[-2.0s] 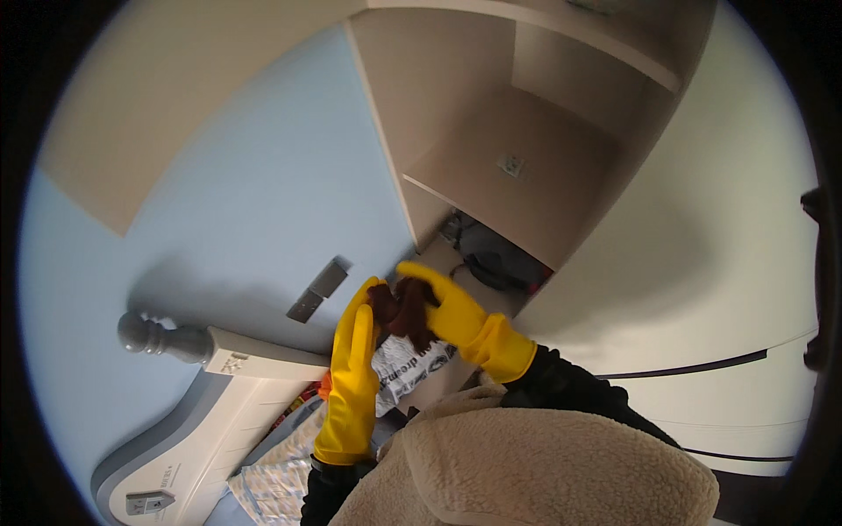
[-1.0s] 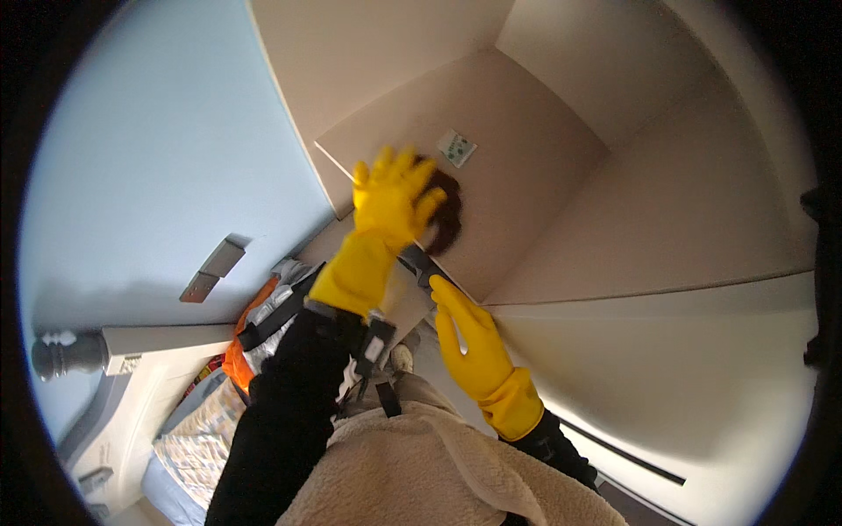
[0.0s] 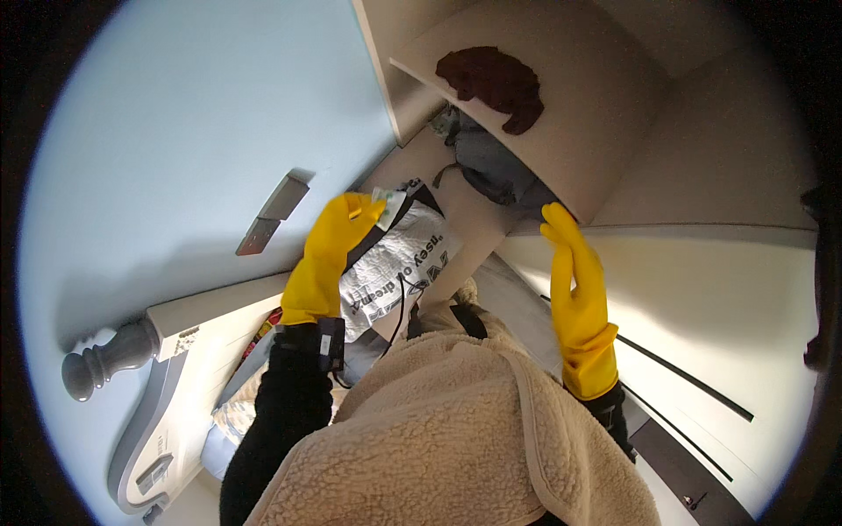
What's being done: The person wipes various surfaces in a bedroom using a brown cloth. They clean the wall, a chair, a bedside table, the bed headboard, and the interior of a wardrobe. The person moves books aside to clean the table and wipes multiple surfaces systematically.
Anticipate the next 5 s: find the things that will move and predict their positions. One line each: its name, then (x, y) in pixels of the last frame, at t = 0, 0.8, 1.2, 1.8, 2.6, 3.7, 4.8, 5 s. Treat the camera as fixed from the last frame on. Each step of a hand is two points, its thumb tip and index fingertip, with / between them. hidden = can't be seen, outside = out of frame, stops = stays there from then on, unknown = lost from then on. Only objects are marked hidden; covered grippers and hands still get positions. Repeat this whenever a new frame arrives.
brown cloth: (492, 83) (502, 67) (594, 90) (504, 52) (519, 57) (623, 125) (487, 92) (500, 99)
left hand: (376, 200)/(370, 202) (513, 82)/(509, 49) (598, 104)/(604, 81) (508, 61)/(506, 36) (519, 60)/(527, 44) (624, 125)/(632, 113) (476, 97)/(473, 75) (465, 105)/(464, 86)
right hand: (553, 252)/(555, 218) (756, 289)/(757, 252) (736, 304)/(751, 268) (745, 302)/(759, 271) (733, 301)/(759, 281) (740, 305)/(750, 279) (502, 160)/(512, 116) (458, 144)/(482, 103)

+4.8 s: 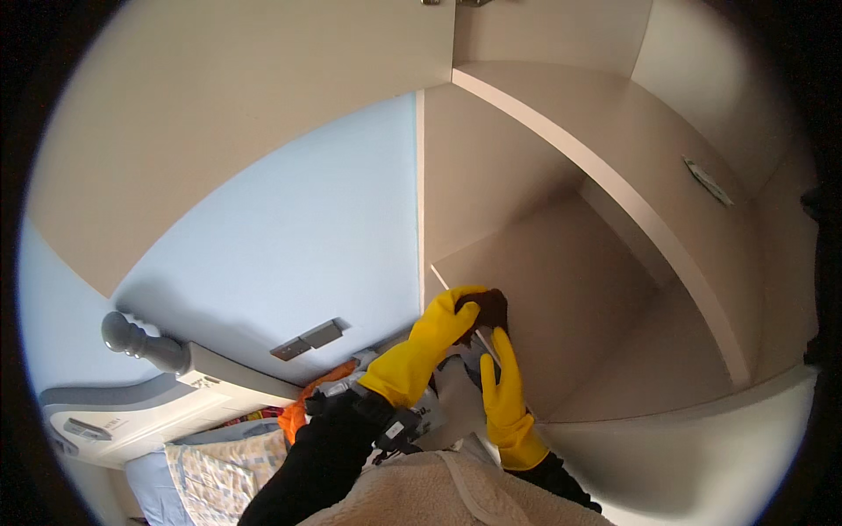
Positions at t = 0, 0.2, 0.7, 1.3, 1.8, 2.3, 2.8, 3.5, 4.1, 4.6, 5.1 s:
brown cloth: (484, 312) (486, 322) (490, 303) (513, 294) (477, 263) (566, 251) (592, 253) (588, 235) (564, 217) (602, 235) (620, 285)
left hand: (479, 311)/(483, 293) (465, 320)/(471, 303) (475, 317)/(480, 285) (499, 270)/(500, 238) (448, 222)/(461, 195) (456, 224)/(466, 198) (500, 289)/(503, 266) (496, 289)/(498, 266) (494, 291)/(500, 268) (491, 288)/(497, 268) (487, 285)/(492, 266)
right hand: (480, 363)/(496, 332) (453, 346)/(480, 318) (500, 373)/(526, 350) (481, 303)/(510, 280) (472, 250)/(490, 233) (561, 240)/(575, 233) (593, 245)/(607, 242) (592, 234)/(598, 226) (560, 202)/(571, 192) (607, 223)/(614, 220) (616, 303)/(626, 295)

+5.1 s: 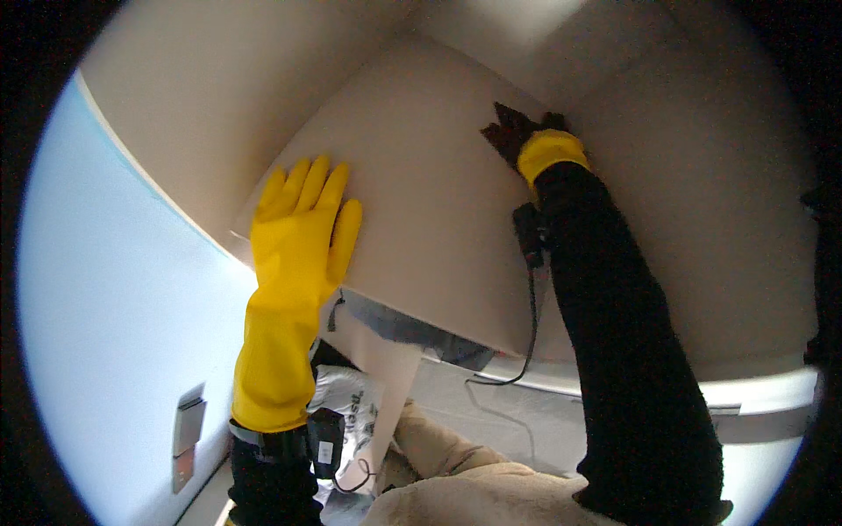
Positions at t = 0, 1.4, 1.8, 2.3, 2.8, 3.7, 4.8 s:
brown cloth: (521, 134) (655, 456) hidden hidden hidden hidden hidden
small white and green packet: hidden hidden (438, 94) (462, 223) stops
right hand: (524, 157)/(530, 144) (718, 445)/(717, 398) unknown

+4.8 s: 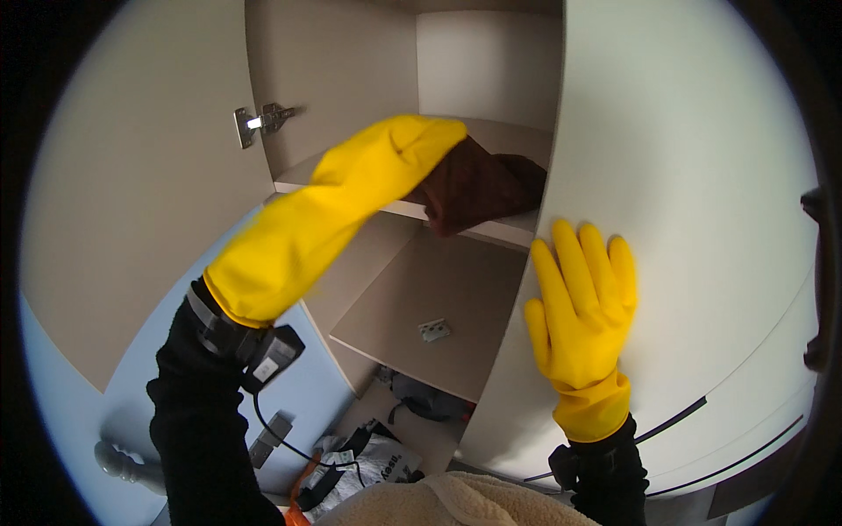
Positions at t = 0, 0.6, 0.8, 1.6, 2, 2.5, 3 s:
brown cloth: (476, 187) (485, 160) (351, 149) (467, 174) (338, 156) (415, 153) (408, 157)
left hand: (432, 159)/(454, 135) (476, 165)/(476, 152) (397, 142)/(390, 137) (418, 170)/(428, 150) (304, 165)/(306, 160) (366, 146)/(376, 126) (326, 181)/(333, 170)
right hand: (530, 301)/(540, 250) (531, 304)/(534, 256) (531, 302)/(534, 251) (544, 290)/(546, 246) (543, 304)/(548, 268) (542, 292)/(545, 236) (389, 162)/(419, 146)

